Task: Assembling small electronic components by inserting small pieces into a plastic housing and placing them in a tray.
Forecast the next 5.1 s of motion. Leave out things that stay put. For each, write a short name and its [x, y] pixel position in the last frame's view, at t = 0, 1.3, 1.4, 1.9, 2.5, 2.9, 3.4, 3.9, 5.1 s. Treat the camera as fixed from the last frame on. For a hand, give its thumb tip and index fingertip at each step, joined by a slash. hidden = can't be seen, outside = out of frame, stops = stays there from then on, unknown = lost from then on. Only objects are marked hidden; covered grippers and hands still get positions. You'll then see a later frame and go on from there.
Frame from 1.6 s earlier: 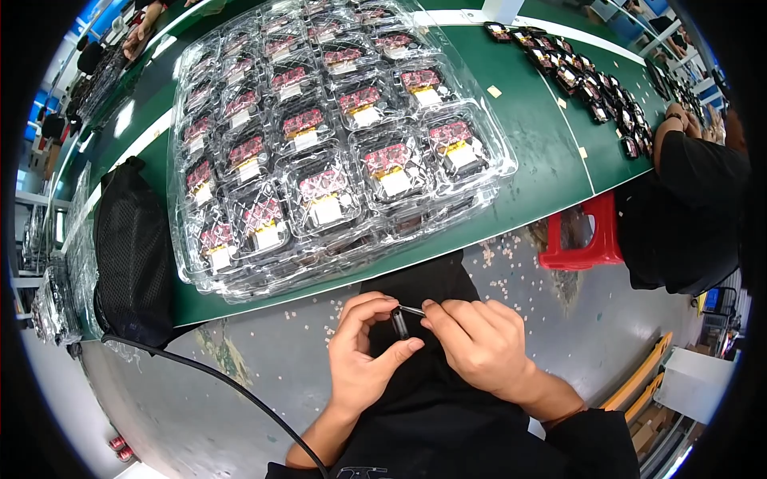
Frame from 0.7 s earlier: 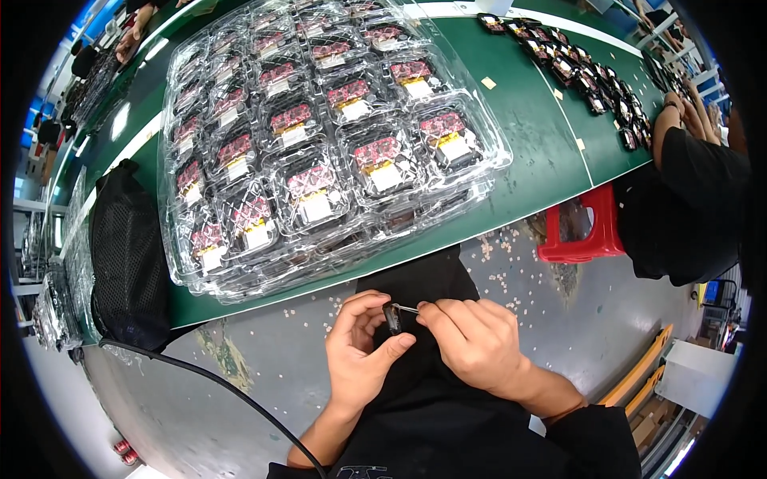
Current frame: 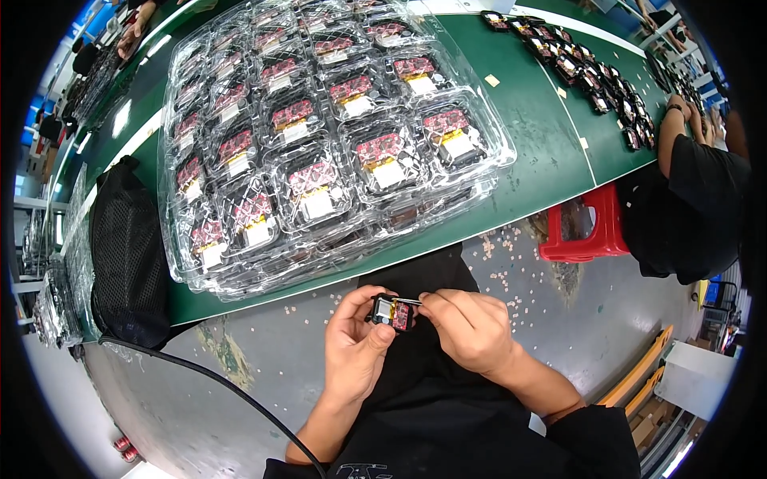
metal tweezers: [409, 301] [416, 315] [422, 319] [428, 323] [440, 311] [556, 154] [584, 94] [535, 307] [431, 308]
black housing with red circuit board: hidden [398, 327] [395, 332] [163, 262] [212, 226] [196, 224] [194, 237] stops
black housing with red circuit board: hidden hidden hidden hidden hidden hidden [584, 88] [494, 280] [406, 323]
right hand: [436, 309]/[430, 296] [441, 321]/[436, 309] [442, 321]/[439, 309] [438, 326]/[443, 316] [451, 315]/[455, 305] [561, 163]/[564, 153] [575, 92]/[582, 81] [479, 305]/[499, 253] [443, 318]/[452, 301]

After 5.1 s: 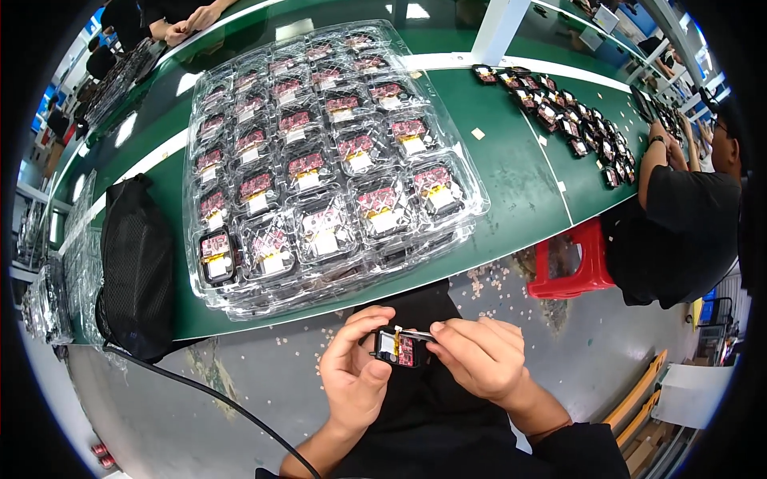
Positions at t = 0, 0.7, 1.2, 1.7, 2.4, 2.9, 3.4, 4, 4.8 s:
metal tweezers: [419, 335] [409, 333] [439, 333] [425, 327] [417, 330] [428, 319] [417, 315] [424, 318] [395, 328]
black housing with red circuit board: [397, 347] [390, 346] [404, 332] [390, 339] [389, 340] [404, 329] [395, 322] [399, 324] [376, 336]
left hand: [382, 370]/[381, 317] [391, 364]/[381, 318] [406, 345]/[399, 306] [394, 354]/[388, 313] [390, 356]/[382, 313] [412, 346]/[402, 302] [402, 340]/[396, 299] [400, 340]/[395, 303] [373, 351]/[367, 312]
right hand: [430, 345]/[437, 329] [425, 338]/[428, 325] [444, 326]/[447, 319] [428, 331]/[431, 325] [421, 333]/[424, 325] [439, 322]/[438, 318] [430, 322]/[428, 316] [431, 325]/[430, 318] [406, 337]/[407, 324]

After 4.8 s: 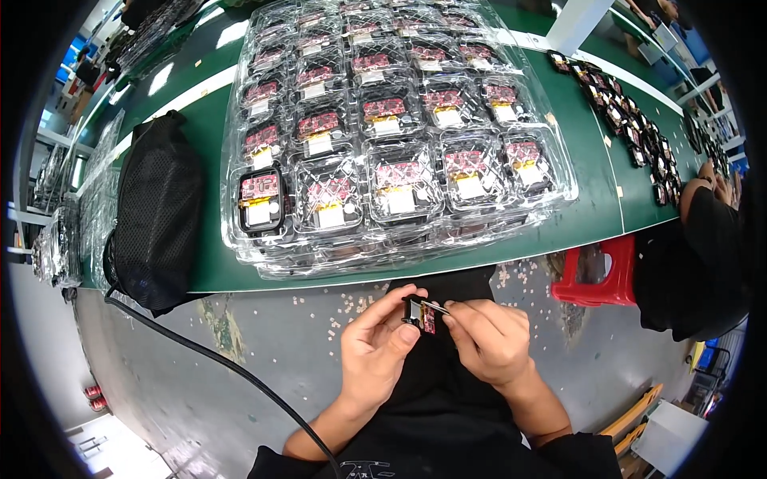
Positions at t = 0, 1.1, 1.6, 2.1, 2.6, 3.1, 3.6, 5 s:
metal tweezers: [436, 308] [610, 152] [606, 183] [598, 219] [525, 362] [475, 310] [474, 311] [472, 321]
black housing with red circuit board: [421, 315] [326, 213] [329, 180] [322, 186] stops
black housing with red circuit board: hidden hidden [606, 137] [585, 182] [477, 337] [455, 320] [458, 319] [453, 335]
left hand: [414, 331]/[409, 286] [351, 245]/[323, 229] [350, 243]/[346, 203] [435, 350]/[435, 335] [468, 371]/[470, 279] [448, 349]/[441, 278] [450, 349]/[442, 277] [454, 368]/[443, 295]
right hand: [446, 318]/[452, 305] [613, 156]/[622, 141] [602, 142]/[613, 138] [576, 210]/[593, 198] [472, 375]/[515, 328] [485, 325]/[496, 310] [489, 319]/[496, 315] [483, 327]/[495, 316]

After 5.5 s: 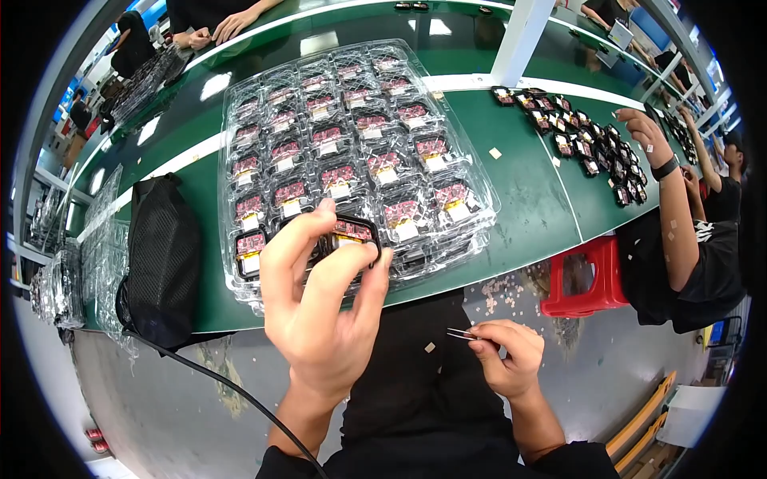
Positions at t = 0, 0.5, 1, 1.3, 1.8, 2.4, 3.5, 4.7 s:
metal tweezers: [461, 334] [502, 287] [558, 165] [570, 209] [493, 363] [444, 321] [441, 326] [574, 207]
black housing with red circuit board: [354, 237] [350, 214] [347, 219] [328, 228] stops
black housing with red circuit board: hidden hidden [565, 150] [553, 180] [436, 334] [427, 332] [425, 333] [395, 195]
left hand: [380, 262]/[361, 249] [376, 270]/[359, 228] [374, 281]/[365, 234] [406, 338]/[401, 320] [433, 361]/[431, 299] [416, 354]/[417, 306] [427, 360]/[415, 308] [413, 254]/[406, 208]
right hand: [467, 338]/[475, 331] [508, 291]/[515, 284] [556, 166]/[570, 158] [547, 201]/[564, 199] [437, 375]/[472, 330] [464, 333]/[459, 313] [459, 337]/[454, 321] [571, 203]/[580, 188]

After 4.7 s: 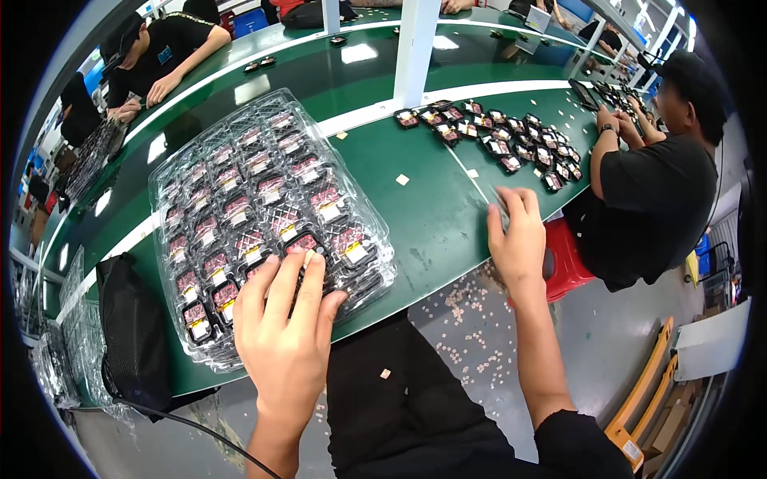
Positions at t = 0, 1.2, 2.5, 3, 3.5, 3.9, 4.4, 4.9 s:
metal tweezers: [500, 210] [425, 389] [390, 353] [389, 353] [392, 353] [398, 358] [448, 370] [381, 296]
black housing with red circuit board: [303, 248] [297, 264] stops
black housing with red circuit board: hidden [388, 372] [370, 364] [371, 365] [373, 364] [366, 366] [395, 325] [346, 236]
left hand: [332, 297]/[312, 260] [380, 397]/[378, 340] [375, 387]/[357, 340] [380, 385]/[358, 341] [389, 385]/[360, 342] [387, 390]/[352, 348] [411, 384]/[364, 375] [427, 368]/[428, 353]
right hand: [495, 206]/[502, 189] [396, 405]/[407, 356] [406, 355]/[400, 343] [407, 354]/[402, 344] [407, 358]/[401, 347] [410, 361]/[407, 346] [402, 336]/[397, 317] [371, 273]/[351, 241]

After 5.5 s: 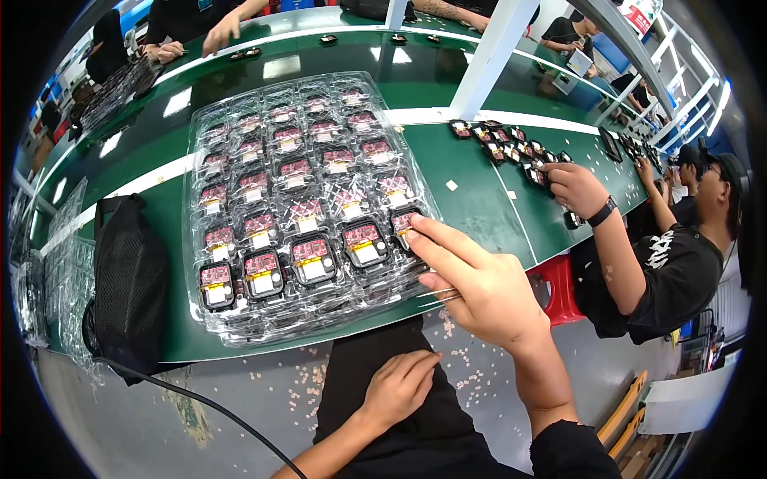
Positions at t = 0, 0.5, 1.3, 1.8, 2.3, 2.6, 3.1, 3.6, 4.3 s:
metal tweezers: [440, 296] [492, 170] [485, 353] [434, 350] [407, 352] [408, 355] [407, 355] [408, 357] [441, 379]
black housing with red circuit board: hidden [502, 155] [448, 314] [390, 356] [392, 364] [388, 365] [390, 367] [390, 368] [401, 379]
left hand: [432, 372]/[439, 354] [430, 371]/[437, 356] [418, 377]/[407, 337] [385, 376]/[381, 334] [394, 387]/[378, 340] [394, 388]/[376, 341] [397, 390]/[380, 343] [396, 392]/[380, 344] [417, 386]/[385, 361]
right hand: [423, 279]/[414, 237] [492, 173]/[499, 153] [440, 339]/[467, 311] [412, 381]/[427, 336] [420, 358]/[419, 347] [417, 360]/[418, 348] [417, 361]/[416, 349] [417, 361]/[418, 350] [407, 400]/[417, 361]

